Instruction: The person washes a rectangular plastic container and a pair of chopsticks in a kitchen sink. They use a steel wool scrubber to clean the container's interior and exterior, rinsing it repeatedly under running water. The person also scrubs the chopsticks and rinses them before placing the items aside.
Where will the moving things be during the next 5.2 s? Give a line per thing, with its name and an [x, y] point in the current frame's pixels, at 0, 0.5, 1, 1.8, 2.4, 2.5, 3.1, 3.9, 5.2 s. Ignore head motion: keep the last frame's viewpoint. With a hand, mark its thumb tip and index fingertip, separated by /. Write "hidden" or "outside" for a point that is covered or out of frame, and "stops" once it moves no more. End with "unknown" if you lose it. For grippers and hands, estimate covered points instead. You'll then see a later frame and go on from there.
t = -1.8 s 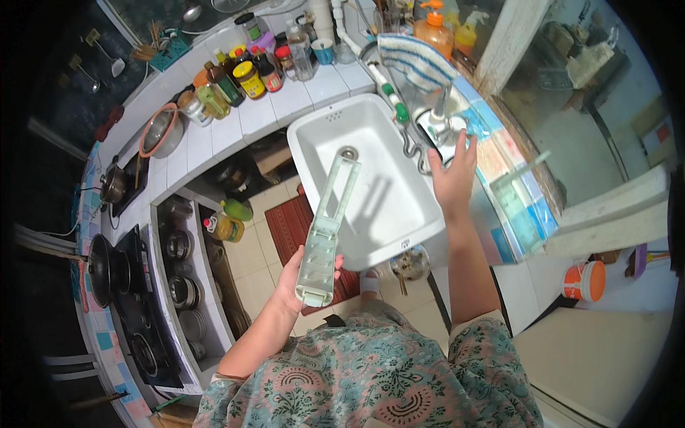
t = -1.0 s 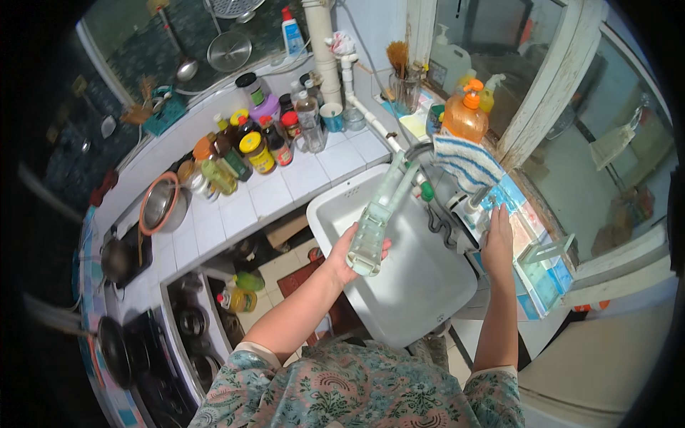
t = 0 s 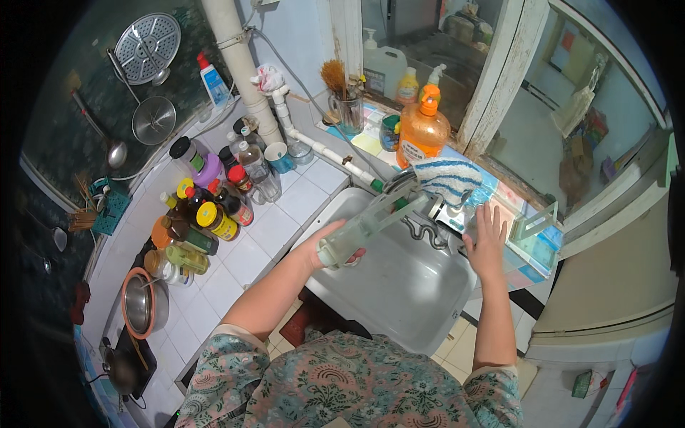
pale green plastic container with hinged lid: [356, 232] [351, 240] [357, 225] [384, 246] [407, 268] [408, 270] [379, 255] [348, 226] [347, 221]
left hand: [346, 220]/[363, 230] [341, 223]/[358, 242] [325, 203]/[341, 211] [354, 212]/[359, 210] [389, 228]/[387, 229] [389, 230]/[386, 229] [357, 238]/[365, 235] [357, 229]/[363, 231] [350, 222]/[354, 223]
right hand: [471, 237]/[481, 208] [371, 234]/[367, 231] [369, 229]/[376, 223] [393, 255]/[413, 254] [415, 281]/[428, 277] [413, 284]/[428, 280] [379, 272]/[400, 261] [368, 232]/[371, 232] [364, 226]/[371, 223]

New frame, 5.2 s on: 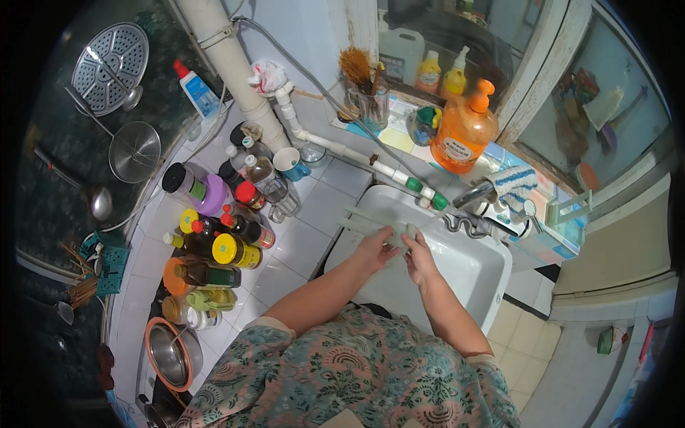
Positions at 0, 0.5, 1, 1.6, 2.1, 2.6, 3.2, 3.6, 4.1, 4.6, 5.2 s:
pale green plastic container with hinged lid: [385, 228] [385, 229] [389, 233] [393, 231] [399, 234] [378, 232] [349, 198] [391, 249] [423, 264] stops
steel wool scrubber: hidden hidden hidden [214, 84] [231, 83] [236, 79] [189, 64] [381, 178] [431, 232] [435, 236] [424, 237]
left hand: [390, 229]/[392, 229] [389, 228]/[391, 228] [386, 254]/[387, 253] [239, 127]/[242, 125] [227, 79]/[229, 74] [236, 82]/[228, 78] [195, 70]/[181, 69] [384, 192]/[385, 171] [412, 236]/[432, 221] [423, 246]/[434, 231] [411, 246]/[423, 235]
right hand: [406, 232]/[409, 225] [409, 238]/[392, 242] [419, 229]/[408, 225] [417, 227]/[407, 224] [423, 228]/[415, 225] [402, 220]/[395, 219] [363, 176]/[363, 170] [416, 229]/[402, 226] [440, 252]/[433, 243] [428, 255]/[424, 247] [445, 244]/[417, 245]

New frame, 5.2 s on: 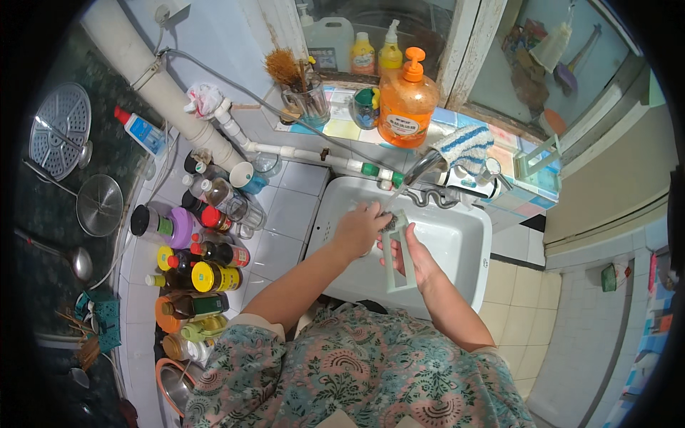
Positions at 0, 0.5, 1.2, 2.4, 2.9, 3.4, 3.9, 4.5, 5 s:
pale green plastic container with hinged lid: [398, 251] [402, 249] [405, 237] [395, 252] [406, 247] [407, 248] [408, 243] [424, 249] [433, 246]
steel wool scrubber: [387, 221] [365, 214] [369, 235] [362, 246] [375, 249] [357, 236] [305, 214] stops
left hand: [379, 232]/[388, 219] [373, 220]/[372, 198] [385, 224]/[382, 211] [379, 229]/[375, 220] [387, 231]/[389, 227] [363, 226]/[360, 210] [366, 237]/[366, 222] [412, 267]/[412, 254] [418, 219]/[413, 225]
right hand: [413, 223]/[386, 230] [401, 236]/[391, 231] [401, 236]/[409, 225] [402, 239]/[396, 234] [416, 230]/[410, 225] [420, 224]/[397, 226] [430, 221]/[401, 219] [445, 229]/[418, 230] [448, 246]/[425, 244]

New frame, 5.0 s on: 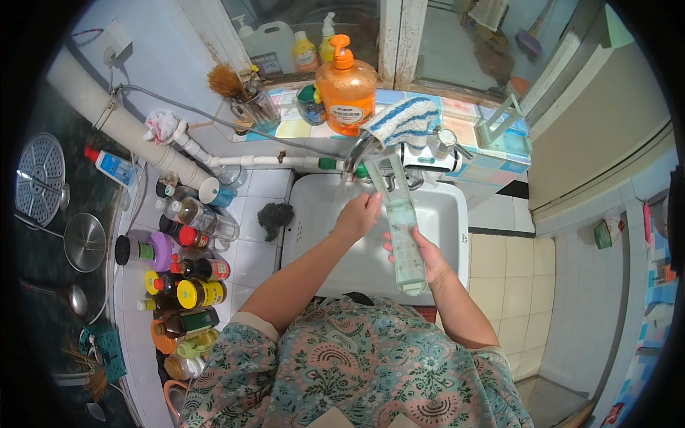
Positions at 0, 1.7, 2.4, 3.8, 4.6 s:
pale green plastic container with hinged lid: [401, 228] [409, 236] [391, 242] [381, 222] [384, 212]
steel wool scrubber: [275, 217] [275, 217] [275, 217] [286, 213] [346, 228]
left hand: [380, 203]/[377, 211] [401, 223]/[395, 218] [370, 234]/[370, 230] [285, 222]/[284, 207] [331, 237]/[339, 227]
right hand: [416, 226]/[393, 228] [409, 251]/[409, 250] [453, 226]/[449, 220] [375, 224]/[384, 213] [373, 217]/[381, 208]

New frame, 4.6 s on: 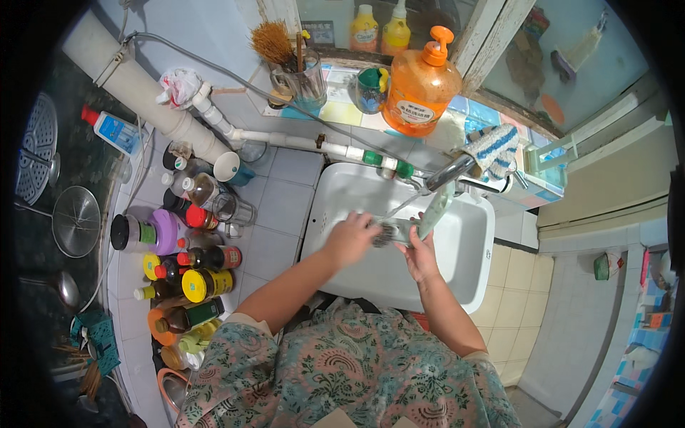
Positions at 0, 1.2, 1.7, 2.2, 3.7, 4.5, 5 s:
pale green plastic container with hinged lid: [424, 221] [406, 231] [414, 250] [404, 246] [335, 218] [371, 109] [375, 80]
steel wool scrubber: [383, 233] [313, 208] [302, 217] [326, 224] [288, 236] stops
left hand: [365, 240]/[376, 230] [312, 208]/[304, 196] [300, 203]/[298, 192] [314, 205]/[324, 197] [337, 243]/[314, 217] [341, 135]/[326, 87] [347, 100]/[336, 59]
right hand: [414, 226]/[420, 215] [404, 238]/[396, 240] [413, 250]/[406, 253] [410, 250]/[402, 252] [342, 229]/[332, 238] [429, 30]/[421, 29] [427, 39]/[422, 36]

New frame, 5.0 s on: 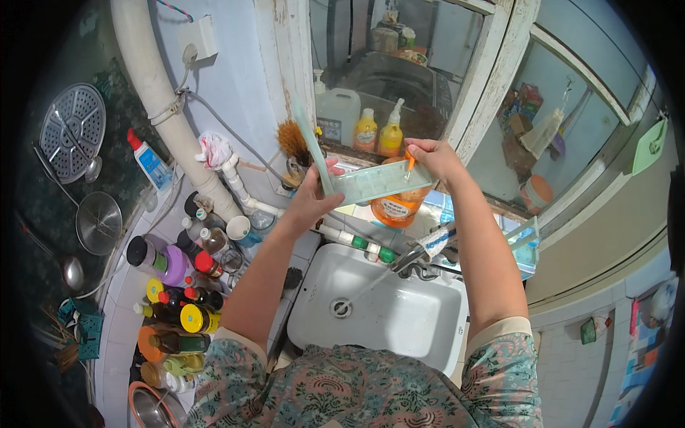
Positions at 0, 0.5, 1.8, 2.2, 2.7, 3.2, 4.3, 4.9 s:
pale green plastic container with hinged lid: [362, 183] [350, 207] [357, 328] [381, 350] [409, 343] [428, 337] [456, 297] [464, 277]
steel wool scrubber: [292, 278] [292, 278] [298, 280] [381, 332] [432, 334] [421, 317] [424, 321] [455, 323]
left hand: [340, 197]/[336, 163] [327, 228]/[319, 190] [294, 288]/[299, 274] [370, 344]/[381, 332] [414, 351]/[428, 344] [410, 320]/[415, 302] [423, 310]/[424, 301] [451, 311]/[448, 296]
right hand: [407, 147]/[406, 142] [427, 136]/[434, 120] [374, 322]/[352, 322] [404, 338]/[377, 340] [435, 329]/[417, 328] [446, 318]/[424, 322] [439, 333]/[451, 310] [487, 293]/[444, 274]

